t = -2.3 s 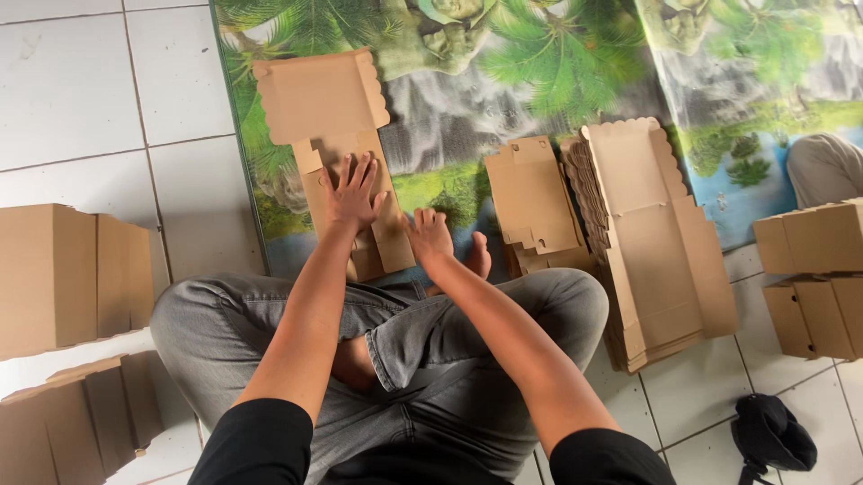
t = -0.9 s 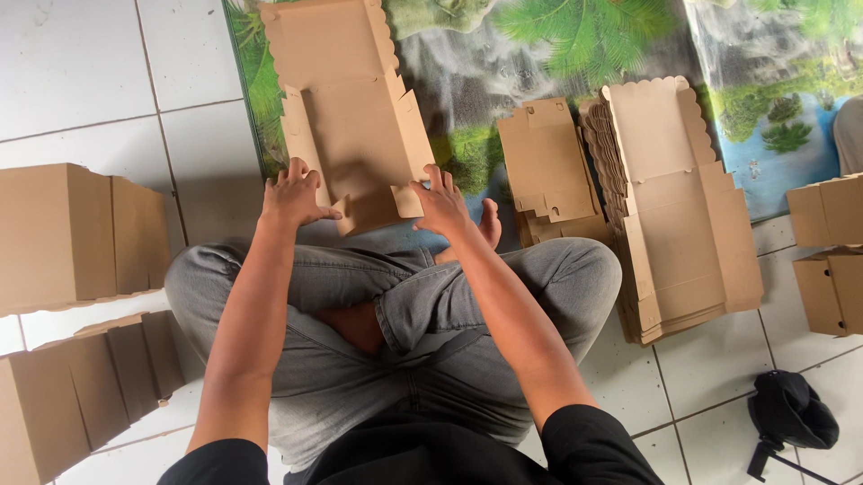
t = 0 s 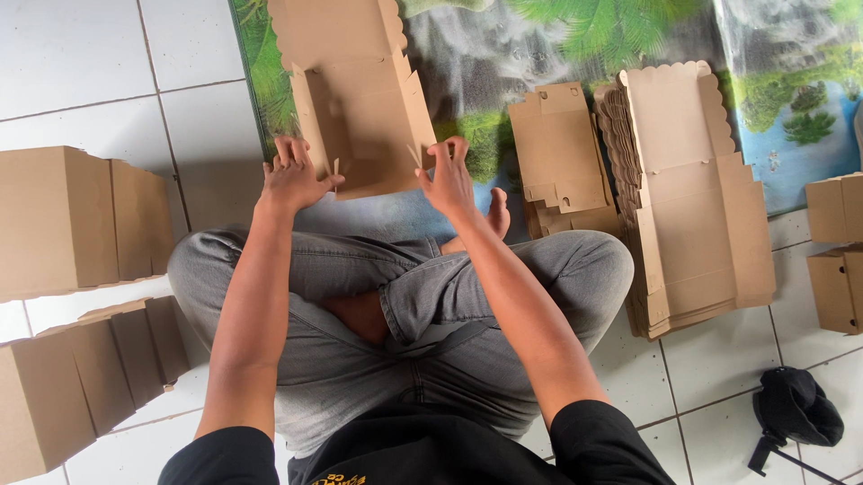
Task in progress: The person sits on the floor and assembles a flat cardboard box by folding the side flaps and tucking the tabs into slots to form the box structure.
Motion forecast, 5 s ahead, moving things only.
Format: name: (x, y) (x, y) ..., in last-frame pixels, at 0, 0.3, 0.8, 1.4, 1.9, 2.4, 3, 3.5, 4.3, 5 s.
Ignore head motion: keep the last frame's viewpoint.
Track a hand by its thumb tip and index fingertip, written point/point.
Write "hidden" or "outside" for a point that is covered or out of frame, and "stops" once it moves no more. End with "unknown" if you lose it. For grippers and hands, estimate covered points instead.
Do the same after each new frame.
brown cardboard box with scalloped lid: (353, 74) (354, 70) (347, 106) (348, 107) (345, 106) stops
left hand: (344, 174)/(304, 150) (328, 160)/(299, 152) (312, 190)/(305, 209) (414, 194)/(410, 172) (408, 186)/(406, 184) (404, 188)/(403, 181) (403, 194)/(404, 177) stops
right hand: (418, 172)/(430, 155) (423, 152)/(446, 141) (415, 187)/(420, 182) (412, 182)/(418, 179) (408, 180)/(415, 172) (415, 187)/(419, 172) (410, 193)/(414, 175) (410, 189)/(414, 176) (421, 187)/(414, 178) (409, 184)/(404, 178)

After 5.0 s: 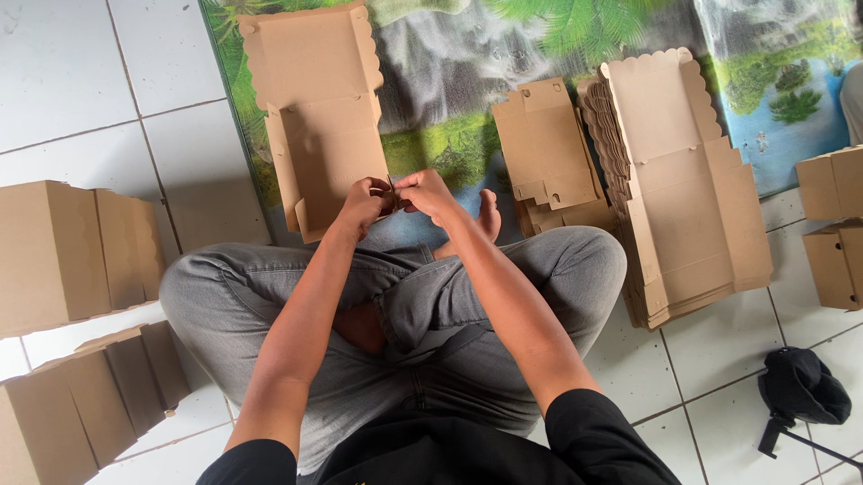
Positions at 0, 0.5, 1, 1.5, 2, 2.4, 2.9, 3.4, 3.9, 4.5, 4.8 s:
brown cardboard box with scalloped lid: (322, 119) (324, 116) (344, 112) (343, 110) (345, 106) (342, 110) (348, 108) (344, 111) (352, 118) stops
left hand: (398, 202)/(392, 188) (372, 180)/(372, 170) (332, 211)/(316, 200) (337, 211)/(331, 195) (347, 203)/(335, 194) (360, 209)/(352, 202) (358, 205)/(336, 195) (363, 210)/(346, 199) (361, 207)/(341, 206) (352, 206)/(338, 198) (346, 210)/(341, 205)
right hand: (397, 193)/(391, 187) (396, 195)/(405, 187) (353, 200)/(359, 186) (344, 208)/(348, 193) (352, 205)/(345, 196) (354, 208)/(345, 199) (364, 205)/(350, 198) (362, 212)/(351, 202) (366, 221)/(351, 208) (358, 215)/(349, 199) (353, 217)/(348, 205)

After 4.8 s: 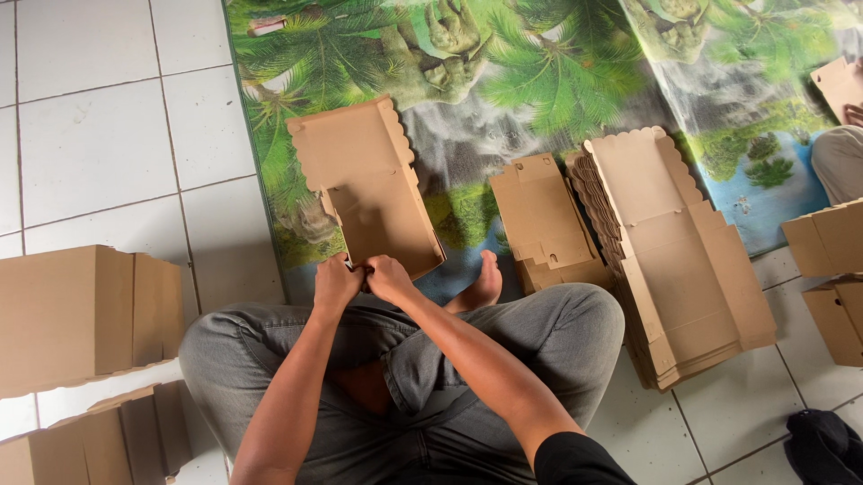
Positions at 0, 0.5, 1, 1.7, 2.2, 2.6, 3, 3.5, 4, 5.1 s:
brown cardboard box with scalloped lid: (367, 189) (367, 191) (367, 190) (370, 192) (372, 199) (369, 198) (371, 194) (373, 198) (373, 200) (369, 209)
left hand: (357, 271)/(352, 267) (355, 274)/(353, 273) (365, 276)/(348, 280) (361, 276)/(346, 277) (352, 224)/(320, 217) (346, 224)/(331, 214) (332, 228)/(333, 205) (339, 223)/(333, 204) (350, 218)/(325, 204) (325, 216)/(314, 222)
right hand: (364, 276)/(359, 266) (366, 279)/(362, 272) (402, 242)/(403, 220) (442, 249)/(443, 242) (411, 218)/(430, 199) (419, 225)/(416, 196) (422, 222)/(415, 195) (428, 216)/(417, 199) (418, 207)/(419, 186) (405, 208)/(409, 195)

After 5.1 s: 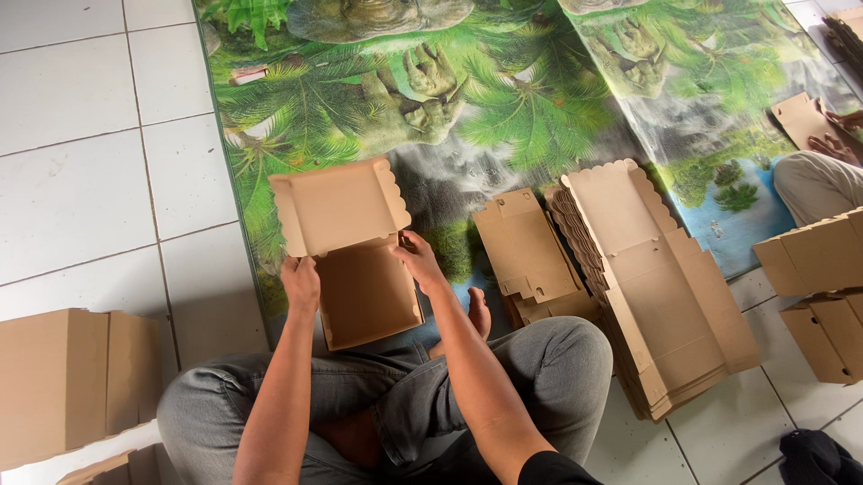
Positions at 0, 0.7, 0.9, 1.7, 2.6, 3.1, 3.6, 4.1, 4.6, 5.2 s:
left hand: (310, 262)/(299, 269) (303, 266)/(261, 255) (335, 258)/(334, 248) (395, 245)/(391, 256) (397, 251)/(396, 252) (395, 254)/(397, 253) (396, 257)/(399, 256) (397, 255)/(400, 255) (397, 261)/(399, 257) (301, 283)/(294, 273)
right hand: (391, 249)/(394, 235) (390, 248)/(399, 242) (394, 249)/(401, 242) (394, 252)/(402, 240) (395, 257)/(404, 251) (399, 258)/(404, 255) (401, 260)/(402, 255) (389, 254)/(395, 252) (401, 258)/(405, 257) (400, 264)/(406, 255)

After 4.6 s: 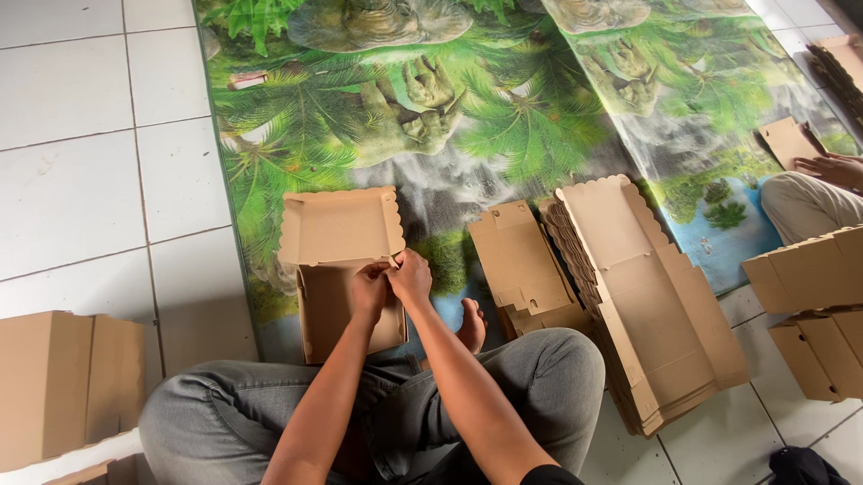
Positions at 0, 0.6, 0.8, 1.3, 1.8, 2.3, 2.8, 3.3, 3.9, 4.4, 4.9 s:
brown cardboard box with scalloped lid: (347, 271) (346, 269) (368, 266) (364, 271) (367, 265) (364, 265) stops
left hand: (388, 271)/(390, 267) (290, 291)/(284, 280) (315, 301)/(295, 298) (321, 284)/(317, 281) (322, 294)/(320, 282) (319, 291)/(317, 273) (318, 288)/(314, 277) (326, 285)/(318, 280) (318, 285)/(320, 273) (328, 282)/(323, 279) (323, 288)/(321, 283)
right hand: (392, 268)/(396, 267) (391, 274)/(398, 265) (410, 264)/(411, 258) (331, 287)/(339, 275) (326, 287)/(335, 275) (337, 284)/(333, 276) (332, 289)/(323, 281) (329, 293)/(323, 283) (329, 289)/(324, 277) (327, 288)/(328, 290) (341, 288)/(335, 287)

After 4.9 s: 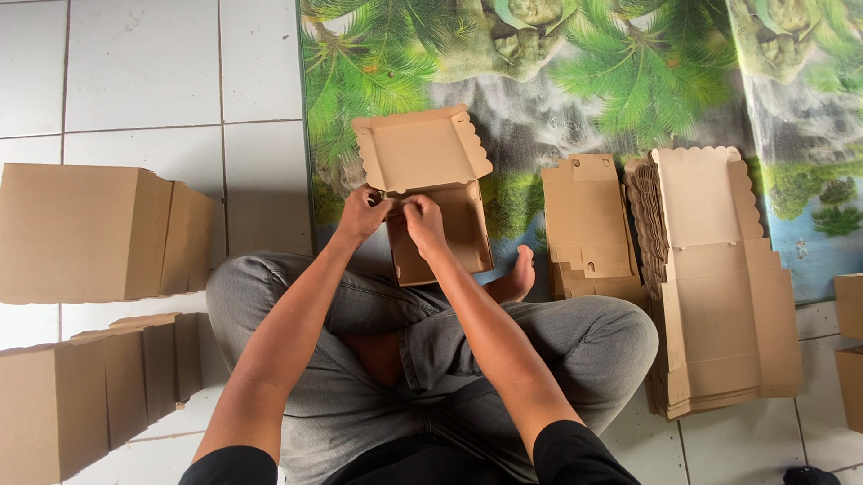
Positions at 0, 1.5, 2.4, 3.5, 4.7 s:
brown cardboard box with scalloped lid: (427, 193) (417, 186) (413, 189) (407, 141) (406, 150)
left hand: (388, 203)/(386, 198) (373, 200)/(369, 214) (384, 185)/(345, 157) (436, 243)/(433, 238) (430, 251)/(428, 245)
right hand: (405, 207)/(399, 205) (467, 193)/(471, 180) (445, 185)/(478, 166) (454, 175)/(467, 183) (448, 237)/(460, 231)

